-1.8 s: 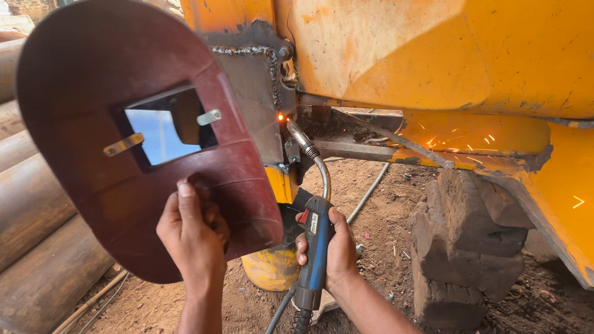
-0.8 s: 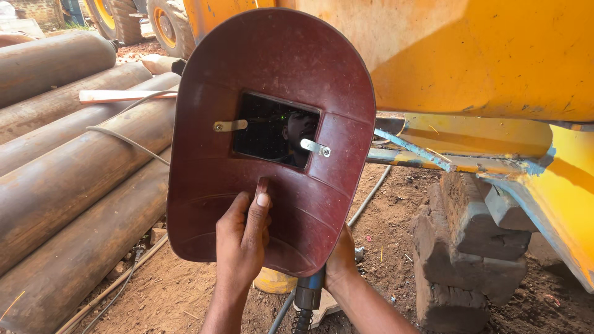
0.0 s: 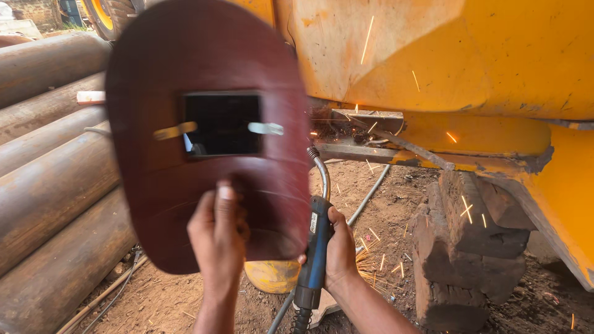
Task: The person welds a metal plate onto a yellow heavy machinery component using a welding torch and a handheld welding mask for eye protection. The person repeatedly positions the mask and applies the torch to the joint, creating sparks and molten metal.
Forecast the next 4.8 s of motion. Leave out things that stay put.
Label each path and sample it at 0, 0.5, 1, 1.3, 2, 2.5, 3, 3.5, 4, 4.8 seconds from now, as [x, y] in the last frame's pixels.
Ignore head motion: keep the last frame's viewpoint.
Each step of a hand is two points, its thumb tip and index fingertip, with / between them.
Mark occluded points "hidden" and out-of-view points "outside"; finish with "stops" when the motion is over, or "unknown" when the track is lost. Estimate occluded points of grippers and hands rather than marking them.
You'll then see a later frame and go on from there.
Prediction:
maroon handheld welding mask: [213, 139] [163, 145] [239, 140] [275, 149] [245, 141] [161, 146] [202, 139] [270, 144] [269, 145] [160, 143]
blue-handled welding torch: [317, 223] [314, 225] [320, 243] [308, 286] [318, 262] [314, 224] [314, 224] [307, 285] [307, 286] [311, 226]
left hand: [225, 188]/[239, 202] [188, 186]/[207, 208] [240, 191]/[252, 206] [264, 199]/[269, 217] [245, 193]/[256, 207] [184, 188]/[207, 208] [216, 190]/[234, 202] [261, 198]/[268, 212] [260, 197]/[268, 213] [186, 186]/[206, 209]
right hand: [332, 206]/[313, 216] [333, 208]/[308, 212] [332, 208]/[312, 208] [320, 215]/[305, 214] [330, 213]/[312, 210] [332, 209]/[307, 216] [329, 207]/[308, 217] [317, 216]/[304, 215] [319, 215]/[306, 213] [330, 212]/[301, 220]

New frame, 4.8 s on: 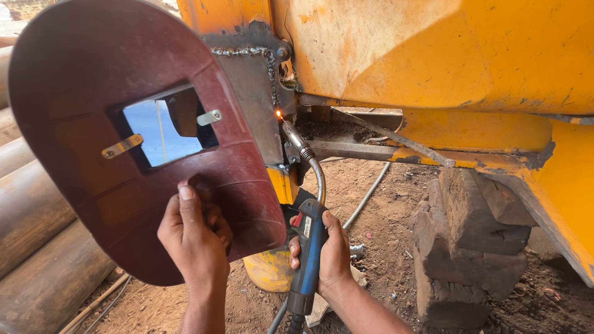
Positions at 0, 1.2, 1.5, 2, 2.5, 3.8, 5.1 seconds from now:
maroon handheld welding mask: [156, 144] [269, 143] [270, 143] [151, 142] [178, 139] [271, 143] [140, 167]
blue-handled welding torch: [311, 225] [302, 286] [302, 286] [312, 225] [313, 224] [306, 287] [324, 262]
left hand: [182, 187]/[203, 210] [260, 199]/[267, 216] [261, 200]/[269, 215] [185, 188]/[209, 201] [203, 190]/[224, 202] [260, 198]/[268, 215] [173, 216]/[200, 215]
right hand: [330, 211]/[301, 219] [315, 219]/[303, 214] [316, 218]/[303, 213] [330, 211]/[302, 219] [330, 209]/[308, 218] [317, 215]/[307, 212] [314, 256]/[305, 259]

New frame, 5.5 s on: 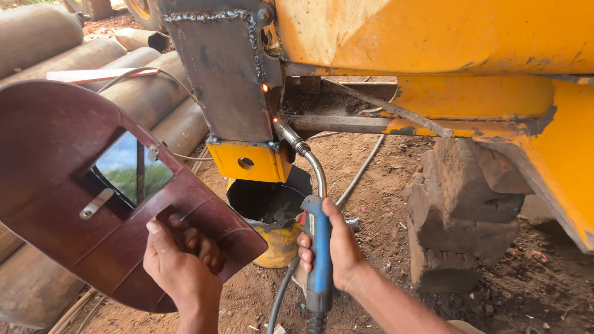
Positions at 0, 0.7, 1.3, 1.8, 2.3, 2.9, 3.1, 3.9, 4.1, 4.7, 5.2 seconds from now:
maroon handheld welding mask: [119, 195] [122, 172] [185, 157] [278, 156] [270, 157] [137, 182] [131, 171] [267, 154] [266, 156] [190, 152] [146, 171]
blue-handled welding torch: [317, 223] [330, 204] [329, 201] [342, 266] [343, 264] [334, 203] [332, 201] [345, 256] [345, 256] [333, 201] [333, 201]
left hand: [148, 224]/[180, 226] [167, 211]/[193, 215] [206, 206]/[225, 211] [269, 210]/[271, 230] [264, 209]/[269, 227] [170, 212]/[200, 217] [176, 209]/[203, 215] [262, 210]/[268, 225] [262, 210]/[267, 226] [216, 205]/[235, 208] [182, 206]/[208, 214]
right hand: [327, 199]/[300, 223] [344, 181]/[312, 203] [341, 178]/[312, 203] [338, 194]/[321, 200] [332, 196]/[319, 198] [347, 180]/[315, 202] [345, 179]/[317, 202] [335, 194]/[319, 197] [336, 193]/[317, 199] [344, 179]/[313, 200] [344, 178]/[315, 201]

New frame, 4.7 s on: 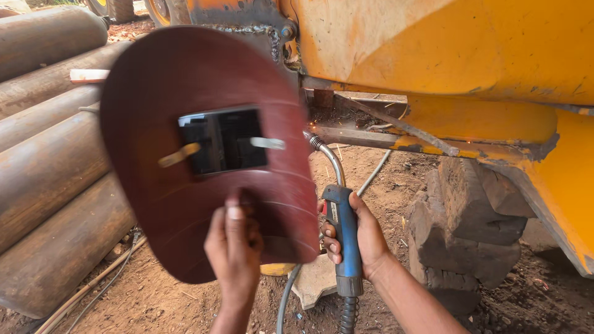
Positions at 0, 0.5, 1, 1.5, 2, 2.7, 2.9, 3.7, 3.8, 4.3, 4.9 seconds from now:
maroon handheld welding mask: [212, 156] [170, 171] [265, 158] [286, 162] [284, 162] [160, 177] [166, 170] [289, 164] [289, 164] [285, 162] [160, 173]
blue-handled welding torch: [343, 212] [342, 213] [350, 261] [351, 278] [352, 277] [341, 216] [341, 216] [352, 282] [352, 282] [352, 278] [342, 218]
left hand: [233, 208]/[249, 213] [201, 207]/[224, 217] [266, 217]/[275, 227] [280, 218]/[287, 231] [277, 218]/[285, 231] [187, 211]/[216, 218] [194, 209]/[222, 217] [278, 220]/[284, 236] [280, 220]/[284, 236] [275, 219]/[283, 233] [188, 208]/[213, 218]
right hand: [355, 192]/[323, 211] [355, 191]/[325, 212] [351, 201]/[328, 210] [344, 212]/[330, 216] [345, 210]/[330, 213] [351, 196]/[325, 216] [352, 194]/[322, 215] [345, 215]/[332, 218] [346, 217]/[332, 217] [343, 214]/[328, 216] [353, 197]/[327, 216]

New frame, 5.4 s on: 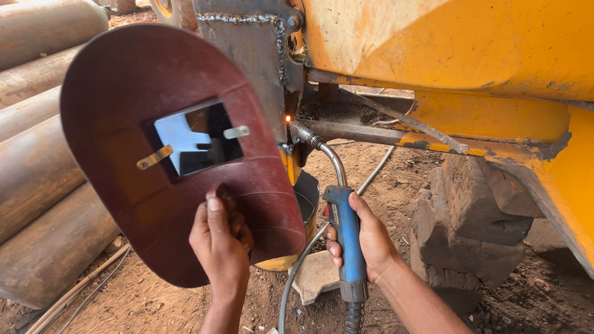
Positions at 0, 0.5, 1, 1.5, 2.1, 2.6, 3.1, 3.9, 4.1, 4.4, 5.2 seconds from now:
maroon handheld welding mask: [184, 156] [286, 153] [292, 154] [292, 156] [164, 154] [121, 168] [135, 219] [159, 227] [157, 225] [157, 226] [160, 219]
blue-handled welding torch: [344, 213] [354, 269] [355, 274] [355, 273] [352, 213] [356, 214] [351, 216] [342, 226] [344, 226] [344, 225] [403, 223]
left hand: [212, 200]/[233, 210] [277, 211]/[282, 228] [281, 212]/[283, 231] [282, 211]/[285, 228] [196, 198]/[219, 211] [151, 201]/[181, 204] [134, 225]/[158, 222] [151, 225]/[170, 225] [150, 225]/[169, 224] [150, 226]/[170, 225] [157, 220]/[178, 219]
right hand: [357, 193]/[328, 213] [345, 205]/[327, 214] [353, 211]/[334, 215] [351, 208]/[332, 214] [367, 195]/[334, 210] [374, 199]/[336, 213] [368, 198]/[332, 216] [358, 206]/[324, 227] [359, 206]/[326, 228] [359, 209]/[326, 224] [425, 216]/[383, 228]

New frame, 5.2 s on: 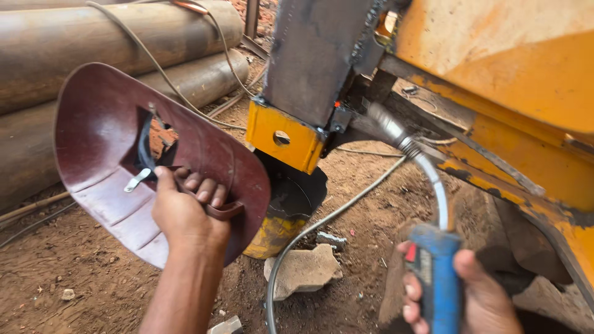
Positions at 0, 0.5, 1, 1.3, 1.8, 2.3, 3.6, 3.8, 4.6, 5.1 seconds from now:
maroon handheld welding mask: [160, 167] [157, 162] [167, 140] [164, 120] [209, 108] [222, 105] [294, 117] [341, 141] [348, 149] [347, 148]
blue-handled welding torch: [436, 255] [381, 252] [330, 232] [328, 227] [326, 223] [326, 234] [305, 281] [300, 287] [301, 292] [302, 293]
left hand: [156, 167]/[181, 173] [157, 167]/[182, 173] [178, 159]/[204, 171] [188, 153]/[213, 171] [230, 160]/[245, 181] [234, 157]/[250, 180] [283, 178]/[287, 194] [316, 195]/[304, 202] [320, 204]/[305, 217] [318, 203]/[307, 222]
right hand: [472, 257]/[407, 253] [411, 247]/[363, 248] [347, 234]/[318, 228] [344, 228]/[314, 225] [342, 222]/[307, 236] [341, 231]/[307, 246] [324, 228]/[304, 238] [312, 236]/[303, 236] [313, 230]/[303, 228] [315, 228]/[302, 225]

